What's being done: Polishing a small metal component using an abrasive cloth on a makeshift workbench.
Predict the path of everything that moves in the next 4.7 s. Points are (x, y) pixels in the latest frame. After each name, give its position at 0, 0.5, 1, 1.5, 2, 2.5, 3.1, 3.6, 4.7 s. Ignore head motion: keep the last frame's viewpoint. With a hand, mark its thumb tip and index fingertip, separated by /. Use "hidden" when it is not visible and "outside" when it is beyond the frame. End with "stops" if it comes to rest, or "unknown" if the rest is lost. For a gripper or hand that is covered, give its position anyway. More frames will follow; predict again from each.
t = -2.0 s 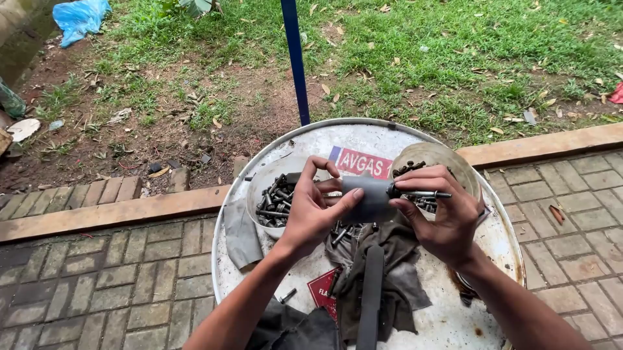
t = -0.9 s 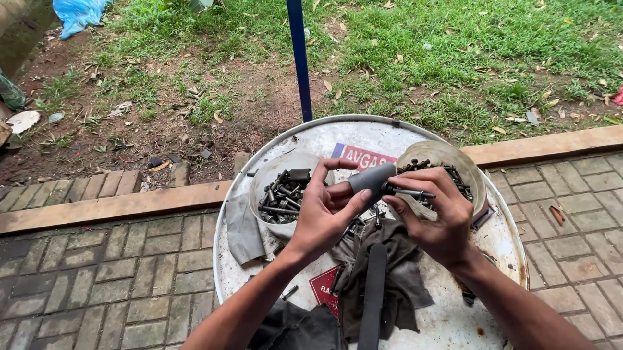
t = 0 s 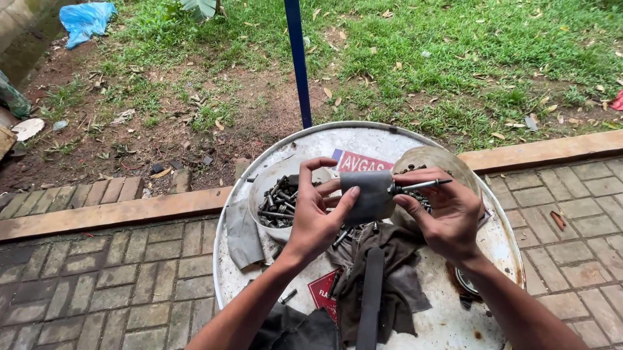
long metal bolt: (420, 186) (417, 198) (409, 193) (412, 191) (416, 175) (414, 176) (417, 197) (421, 196) (416, 203)
left hand: (356, 191)/(337, 165) (370, 200)/(357, 173) (377, 200)/(380, 191) (382, 209)/(381, 192) (369, 203)/(371, 189) (370, 208)/(370, 191) (376, 214)/(376, 197) (380, 215)/(371, 230) (368, 206)/(376, 194)
right hand: (395, 195)/(400, 181) (391, 206)/(397, 189) (384, 197)/(390, 185) (388, 193)/(395, 180) (407, 184)/(414, 160) (409, 185)/(407, 174) (392, 198)/(402, 186) (394, 199)/(406, 184) (391, 203)/(399, 190)

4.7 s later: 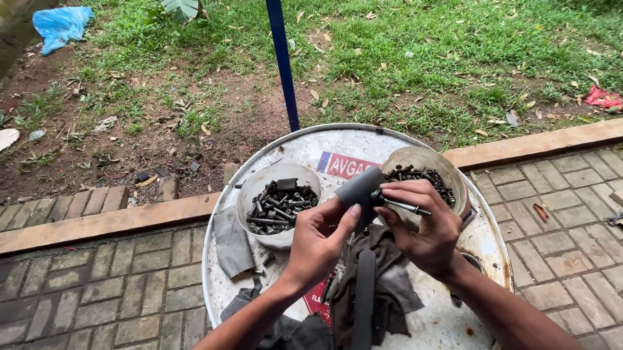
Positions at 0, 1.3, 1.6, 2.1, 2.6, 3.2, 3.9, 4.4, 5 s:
long metal bolt: (401, 205) (398, 201) (397, 205) (391, 217) (389, 218) (391, 209) (392, 210) stops
left hand: (355, 210)/(363, 197) (363, 214)/(366, 200) (368, 216)/(364, 202) (371, 211)/(365, 198) (372, 212)/(364, 196) (363, 215)/(360, 204) (363, 217)/(357, 207) (364, 216)/(356, 214) (368, 220)/(359, 212)
right hand: (377, 206)/(384, 193) (382, 203)/(386, 191) (381, 206)/(384, 194) (377, 208)/(379, 203) (370, 210)/(376, 204) (374, 209)/(382, 199) stops

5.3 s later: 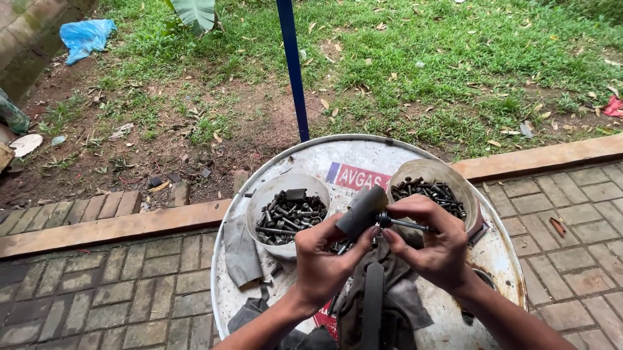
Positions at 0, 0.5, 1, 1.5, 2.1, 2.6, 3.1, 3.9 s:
grey abrasive cloth piece: (362, 211) (363, 213) (367, 216) (368, 212) (360, 198) (361, 199) (363, 199) (366, 197)
long metal bolt: (403, 224) (401, 227) (392, 222) (392, 218) (404, 215) (395, 214) (393, 210) (389, 224)
left hand: (375, 232)/(366, 226) (372, 233)/(365, 221) (373, 234)/(367, 220) (377, 234)/(367, 219) (362, 220)/(367, 204) (371, 227)/(328, 176) (368, 229)/(308, 175) (363, 230)/(320, 173)
right hand: (385, 233)/(392, 207) (390, 231)/(391, 211) (392, 227)/(393, 219) (392, 223)/(394, 212) (396, 216)/(396, 213) (387, 215)/(391, 206) (391, 216)/(394, 208) (383, 225)/(386, 218)

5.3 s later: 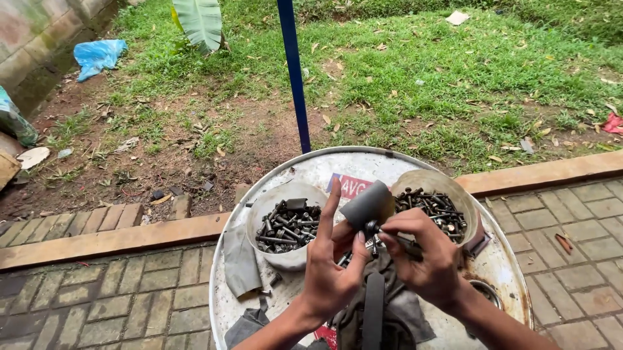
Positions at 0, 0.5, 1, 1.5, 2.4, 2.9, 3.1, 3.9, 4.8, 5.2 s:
long metal bolt: (386, 233) (393, 220) (395, 224) (392, 226) (394, 221) (396, 226) (394, 235) (399, 232) (396, 241) (396, 230)
left hand: (362, 237)/(333, 182) (367, 238)/(343, 183) (370, 239)/(347, 186) (368, 236)/(358, 196) (365, 230)/(343, 182) (367, 234)/(345, 190) (366, 232)/(348, 189) (364, 238)/(351, 193) (366, 242)/(350, 200) (370, 247)/(353, 201)
right hand: (384, 238)/(386, 228) (392, 224)/(396, 218) (389, 229)/(395, 220) (386, 230)/(394, 227) (385, 224)/(390, 216) (389, 227)/(396, 221) (384, 235)/(391, 229) (388, 230)/(394, 229) (389, 240)/(394, 238) (397, 229)/(400, 232)

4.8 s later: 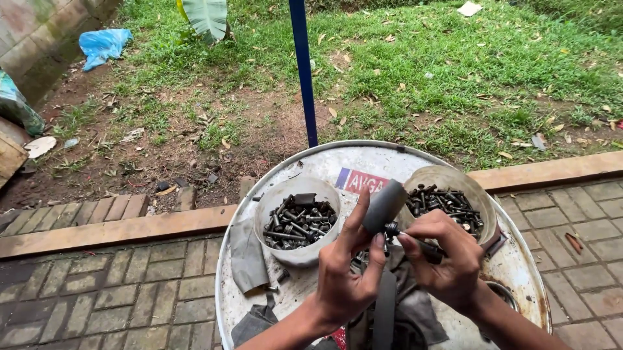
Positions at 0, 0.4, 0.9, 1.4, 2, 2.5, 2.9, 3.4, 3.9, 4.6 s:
grey abrasive cloth piece: (385, 205) (385, 207) (387, 207) (386, 240) (377, 297) (379, 300) (385, 308) (382, 303) (382, 309) (383, 304)
long metal bolt: (411, 239) (411, 228) (413, 238) (441, 210) (394, 257) (390, 283) (392, 294) (386, 289) (382, 292) (388, 288)
long flat metal file: (386, 311) (386, 311) (386, 311) (386, 311) (367, 346) (367, 347) outside outside outside outside
left hand: (380, 240)/(364, 196) (383, 245)/(367, 197) (384, 241)/(369, 193) (372, 222)/(361, 175) (395, 278)/(390, 253) (393, 275)/(396, 256) (397, 283)/(390, 275) (394, 279)/(388, 270) (391, 282)/(391, 280) (390, 277)/(387, 275)
right hand: (404, 238)/(409, 236) (412, 227)/(415, 230) (401, 235)/(409, 236) (426, 204)/(433, 204) (393, 259)/(389, 255) (379, 284)/(384, 283) (390, 296)/(392, 298) (384, 292)/(383, 294) (387, 294)/(386, 293) (383, 300)/(379, 297)

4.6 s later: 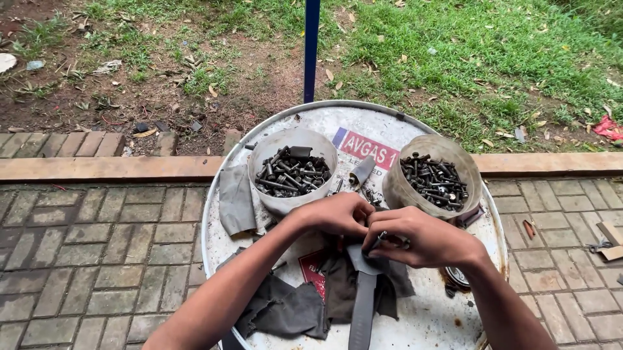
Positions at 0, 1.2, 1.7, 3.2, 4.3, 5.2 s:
long metal bolt: (376, 242) (380, 233) (380, 234) (383, 229) (375, 241) (377, 196)
right hand: (370, 252)/(366, 250) (373, 242)/(370, 241) (371, 246)/(379, 247) (375, 238)/(370, 235) (365, 249)/(362, 248) (388, 195)/(388, 189)

